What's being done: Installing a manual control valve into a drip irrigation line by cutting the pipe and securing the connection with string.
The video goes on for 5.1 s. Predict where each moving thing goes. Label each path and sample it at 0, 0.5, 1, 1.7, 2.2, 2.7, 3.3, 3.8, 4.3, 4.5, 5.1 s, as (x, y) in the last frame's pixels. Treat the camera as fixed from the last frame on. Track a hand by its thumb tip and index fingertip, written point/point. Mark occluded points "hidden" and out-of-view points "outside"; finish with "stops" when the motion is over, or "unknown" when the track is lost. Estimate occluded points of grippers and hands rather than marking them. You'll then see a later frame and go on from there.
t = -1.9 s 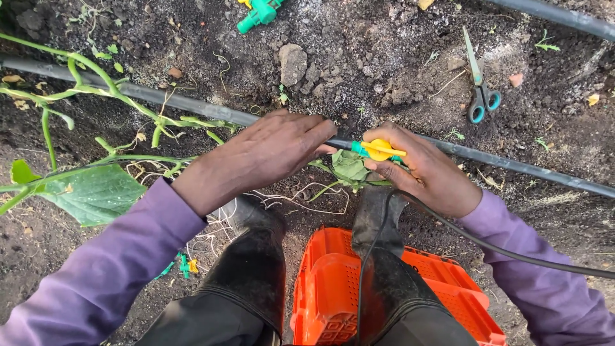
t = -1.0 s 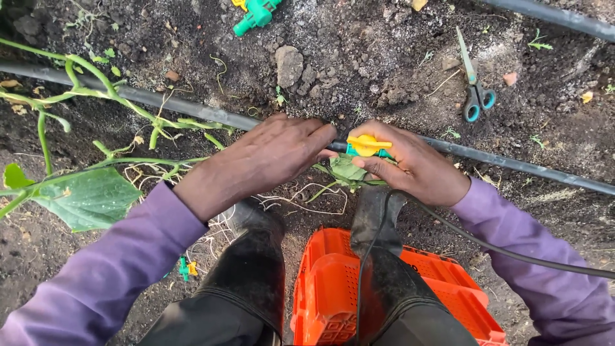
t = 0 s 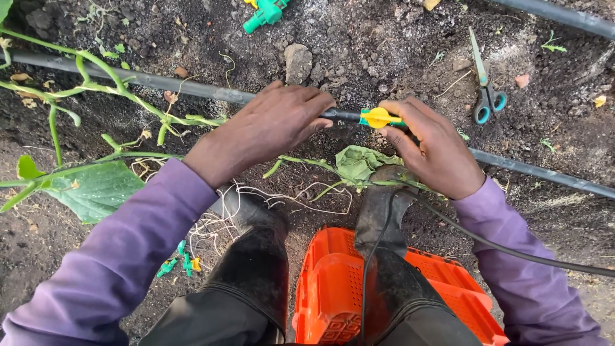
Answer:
green valve with yellow handle: (380, 118) (380, 98) (380, 102) (379, 105) (378, 107) (377, 109) (374, 102) (371, 108) (365, 119) stops
black drip irrigation pipe: (181, 86) (176, 82) (177, 83) (178, 86) (175, 89) (174, 88) (163, 81) (157, 83) (166, 100) stops
white string: (294, 200) (294, 200) (294, 200) (294, 200) (294, 200) (294, 200) (294, 200) (294, 200) (294, 200) (294, 200) (283, 216)
left hand: (323, 128)/(328, 111) (338, 109)/(343, 85) (341, 106)/(348, 93) (338, 117)/(336, 104) (349, 119)/(336, 114) (344, 114)/(342, 117) (296, 107)/(318, 73) (267, 121)/(277, 97) (300, 192)/(288, 202) (270, 227)/(268, 229) (240, 200)/(247, 195)
right hand: (385, 131)/(378, 106) (383, 108)/(379, 85) (384, 113)/(378, 88) (382, 116)/(376, 89) (383, 118)/(375, 93) (382, 120)/(374, 94) (380, 114)/(376, 97) (381, 120)/(380, 105) (404, 122)/(404, 115) (432, 135)/(438, 137) (362, 243)/(363, 243)

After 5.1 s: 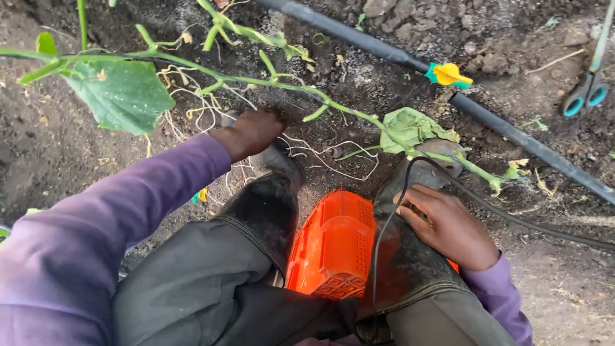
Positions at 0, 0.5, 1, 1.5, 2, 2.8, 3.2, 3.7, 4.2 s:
green valve with yellow handle: (448, 75) (448, 75) (448, 75) (448, 75) (448, 75) (446, 77) (451, 91) (434, 112) (437, 123)
black drip irrigation pipe: (332, 27) (332, 27) (332, 27) (332, 27) (332, 27) (332, 27) outside (231, 5) outside
white string: (322, 161) (320, 161) (381, 178) (404, 171) (423, 168) (422, 130) (413, 132) (405, 140) (421, 134)
left hand: (266, 138)/(274, 134) (265, 136)/(266, 139) (352, 172)/(352, 175) (325, 125)/(322, 138) (333, 89)/(332, 100) (429, 61)/(424, 66) (426, 53)/(451, 56) (402, 86)/(413, 96) (421, 74)/(443, 80)
right hand: (397, 210)/(398, 211) (376, 198)/(368, 191) (381, 186)/(370, 200) (485, 230)/(460, 224) (484, 244)/(473, 230) (441, 88)/(451, 72) (443, 97)/(461, 93) (444, 101)/(465, 92) (432, 92)/(446, 89)

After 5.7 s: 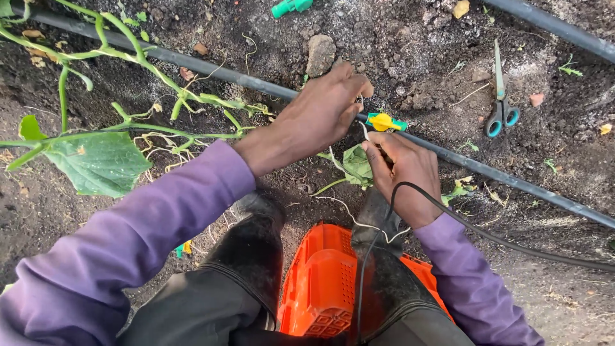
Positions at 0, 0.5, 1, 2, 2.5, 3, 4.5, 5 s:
white string: (336, 163) (355, 138) (353, 156) (351, 141) (355, 150) (342, 143) (333, 137) (342, 135)
left hand: (351, 103)/(365, 96) (342, 147)/(355, 148) (351, 138)/(369, 138) (343, 145)/(345, 136) (349, 146)/(351, 141) (341, 148)/(342, 135) (326, 141)/(328, 140) (337, 138)/(342, 139)
right hand: (365, 146)/(365, 141) (367, 148)/(368, 147) (374, 161)/(373, 156) (358, 147)/(353, 146) (367, 173)/(362, 173) (350, 133)/(350, 142) (342, 155)/(345, 162) (343, 146)/(357, 152)

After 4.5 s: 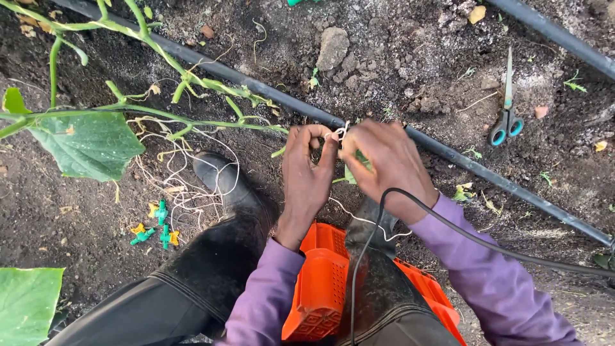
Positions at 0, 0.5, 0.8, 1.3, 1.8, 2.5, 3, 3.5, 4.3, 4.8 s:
white string: (339, 135) (349, 133) (348, 134) (352, 132) (357, 141) (355, 149) (355, 158) (362, 163) stops
left hand: (331, 138)/(332, 137) (343, 135)/(348, 137) (338, 135)/(345, 134) (343, 138)/(352, 133) (353, 139)/(356, 137) (352, 146)/(351, 144) (355, 154)/(353, 144) (361, 160)/(352, 143) (365, 153)/(356, 138) (364, 156)/(353, 138)
right hand: (347, 154)/(350, 160) (348, 144)/(364, 152) (353, 140)/(364, 147) (353, 138)/(365, 148) (359, 149)/(378, 170) (356, 154)/(373, 177) (355, 165)/(376, 185) (360, 170)/(380, 192) (367, 166)/(383, 193) (369, 166)/(385, 193)

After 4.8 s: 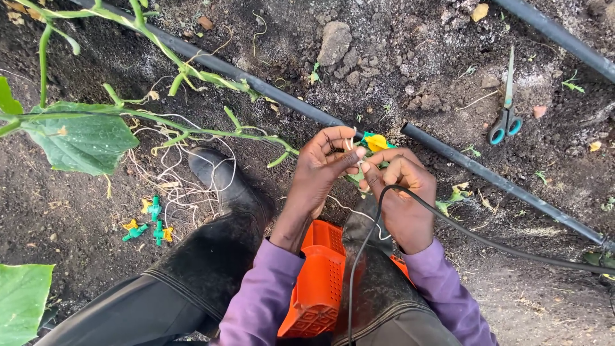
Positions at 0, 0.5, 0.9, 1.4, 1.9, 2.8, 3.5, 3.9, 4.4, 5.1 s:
white string: (360, 163) (363, 165) (366, 163) (369, 165) (369, 170) (375, 171) (374, 175) (376, 175) (370, 179) (360, 161)
left hand: (363, 153)/(352, 135) (364, 154)/(356, 132) (369, 160)/(355, 136) (368, 160)/(354, 140) (368, 163)/(357, 141) (374, 164)/(360, 127) (378, 162)/(362, 129) (376, 161)/(361, 132) (375, 160)/(360, 135) (357, 144)/(358, 123)
right hand: (369, 164)/(384, 191) (368, 167)/(385, 195) (373, 169)/(387, 194) (377, 168)/(392, 194) (378, 172)/(390, 196) (382, 172)/(400, 201) (384, 174)/(394, 200) (384, 174)/(394, 197) (374, 184)/(381, 190) (367, 175)/(372, 189)

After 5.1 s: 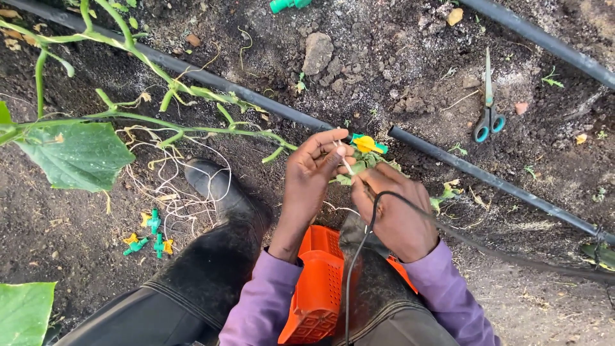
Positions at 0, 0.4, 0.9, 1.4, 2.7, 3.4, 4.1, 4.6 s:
green valve with yellow handle: (366, 144) (366, 144) (366, 144) (416, 93) (431, 49) (431, 49) (431, 45) (438, 35)
black drip irrigation pipe: (187, 70) (187, 70) (187, 70) (204, 39) (199, 15) (194, 15) (193, 16) (189, 10)
white string: (348, 166) (356, 170) (362, 159) (412, 122) (386, 113) (380, 113) (390, 113) (389, 113)
left hand: (344, 150)/(345, 130) (356, 148)/(351, 138) (327, 144)/(323, 130) (358, 91)/(363, 90) (383, 63)/(401, 37) (385, 61)/(397, 35) (387, 60)/(393, 36) (391, 52)/(395, 35)
right hand: (356, 180)/(362, 194) (365, 183)/(370, 209) (376, 170)/(368, 186) (419, 140)/(401, 153) (377, 165)/(360, 172) (368, 164)/(362, 186) (384, 173)/(394, 210) (379, 175)/(386, 207)

